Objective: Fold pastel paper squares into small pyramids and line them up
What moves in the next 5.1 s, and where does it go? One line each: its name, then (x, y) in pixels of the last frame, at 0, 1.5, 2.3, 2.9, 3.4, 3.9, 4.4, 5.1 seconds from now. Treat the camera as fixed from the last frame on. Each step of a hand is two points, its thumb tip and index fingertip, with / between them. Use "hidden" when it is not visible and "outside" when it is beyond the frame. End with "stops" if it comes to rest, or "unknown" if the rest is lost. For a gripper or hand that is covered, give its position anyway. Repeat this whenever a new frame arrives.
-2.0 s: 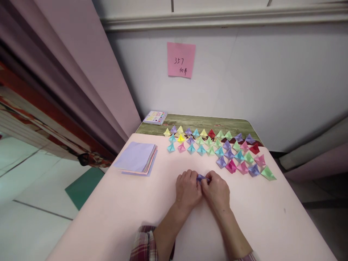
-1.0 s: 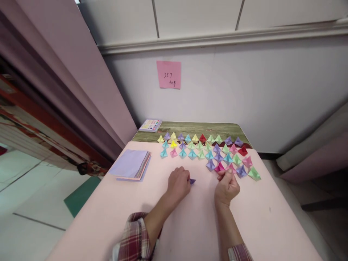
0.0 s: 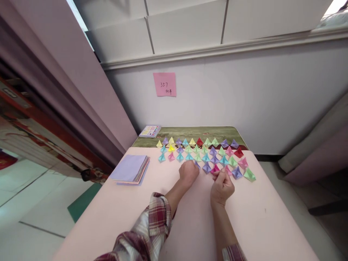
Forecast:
lavender paper square: (129, 168) (129, 168) (133, 166) (134, 167) (132, 168) (156, 178) (183, 208) (186, 208)
left hand: (194, 166)/(194, 168) (140, 198)/(142, 193) (139, 184)/(133, 175) (137, 188)/(134, 178) (133, 185)/(130, 181) (158, 203)/(164, 202) (163, 238)/(168, 235) (176, 237)/(181, 226)
right hand: (224, 170)/(214, 173) (189, 218)/(198, 228) (190, 216)/(197, 227) (189, 219)/(198, 229) (189, 219)/(198, 230) (191, 218)/(194, 218) (202, 218)/(194, 201) (196, 211)/(201, 198)

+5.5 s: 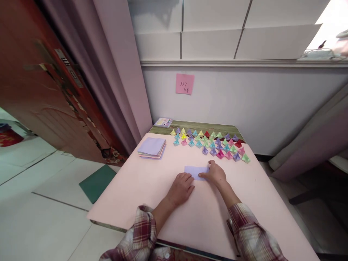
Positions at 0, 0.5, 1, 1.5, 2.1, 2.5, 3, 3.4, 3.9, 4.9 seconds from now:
lavender paper square: (196, 173) (197, 173) (196, 173) (198, 166) (195, 168) (194, 166) (193, 165) (193, 166) (198, 171) (200, 174)
left hand: (193, 187)/(197, 182) (192, 186)/(195, 184) (192, 185)/(194, 185) (196, 171)/(195, 171) (193, 168)/(193, 166) (194, 169)/(193, 175) (194, 170)/(193, 172) (197, 173)/(193, 169) (198, 171)/(197, 170) unknown
right hand: (200, 175)/(208, 164) (203, 175)/(208, 172) (201, 177)/(205, 179) (199, 173)/(199, 170) (204, 171)/(204, 171) (205, 169)/(204, 171) (207, 169)/(206, 172) (204, 172)/(206, 169) (203, 173)/(203, 177) (201, 174)/(201, 178)

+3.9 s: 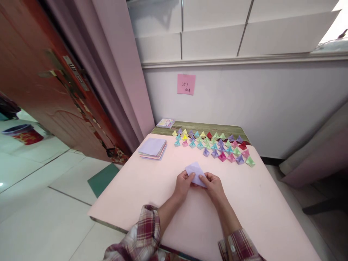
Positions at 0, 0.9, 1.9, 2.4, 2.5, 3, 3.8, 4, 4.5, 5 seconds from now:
lavender paper square: (196, 173) (197, 177) (199, 176) (204, 189) (204, 189) (198, 176) (197, 179) (196, 179) (196, 181) (197, 183)

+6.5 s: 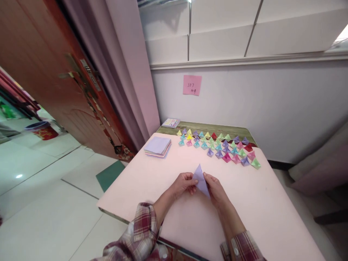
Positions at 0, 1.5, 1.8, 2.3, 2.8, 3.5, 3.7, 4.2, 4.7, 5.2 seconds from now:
lavender paper square: (201, 181) (205, 172) (205, 173) (204, 174) (203, 175) (204, 175) (203, 176) (203, 174) (200, 167) (201, 169)
left hand: (199, 181)/(198, 182) (204, 172)/(201, 172) (203, 171)/(201, 171) (201, 173)/(202, 173) (201, 173)/(202, 173) (200, 173)/(201, 173) (200, 174)/(201, 173) (199, 172)/(199, 172) (196, 167)/(195, 166) (198, 169)/(197, 168)
right hand: (204, 173)/(200, 180) (205, 174)/(206, 178) (208, 171)/(206, 177) (209, 172)/(206, 176) (208, 173)/(206, 176) (208, 173)/(206, 175) stops

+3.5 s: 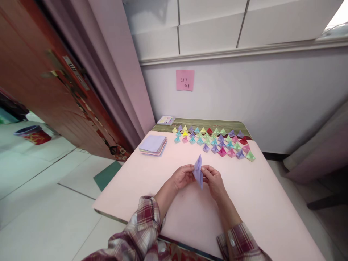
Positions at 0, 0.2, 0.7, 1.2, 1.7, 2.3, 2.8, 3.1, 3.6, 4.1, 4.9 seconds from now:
lavender paper square: (198, 171) (197, 171) (197, 170) (194, 163) (195, 165) (195, 166) (195, 168) (197, 171) (195, 169) (194, 167) (201, 172)
left hand: (195, 170)/(196, 169) (195, 170)/(196, 169) (194, 168)/(194, 168) (190, 164)/(190, 163) (192, 165)/(192, 164) (193, 166)/(193, 165) (193, 167)/(193, 166) (195, 170)/(196, 168) (193, 168)/(194, 167) (191, 166)/(192, 165) (196, 169)/(196, 169)

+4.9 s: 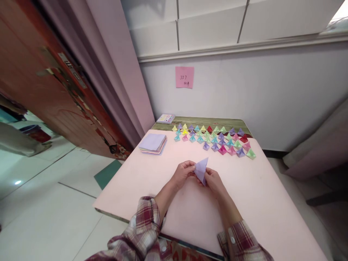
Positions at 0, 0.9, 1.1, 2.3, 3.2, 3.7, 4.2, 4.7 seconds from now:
lavender paper square: (201, 170) (203, 174) (201, 171) (195, 166) (196, 164) stops
right hand: (199, 171)/(198, 173) (201, 173)/(202, 171) (209, 163)/(201, 165) (200, 169)/(200, 163) (202, 169)/(203, 165) (203, 168)/(203, 168) (200, 169)/(206, 158) (203, 168)/(204, 166)

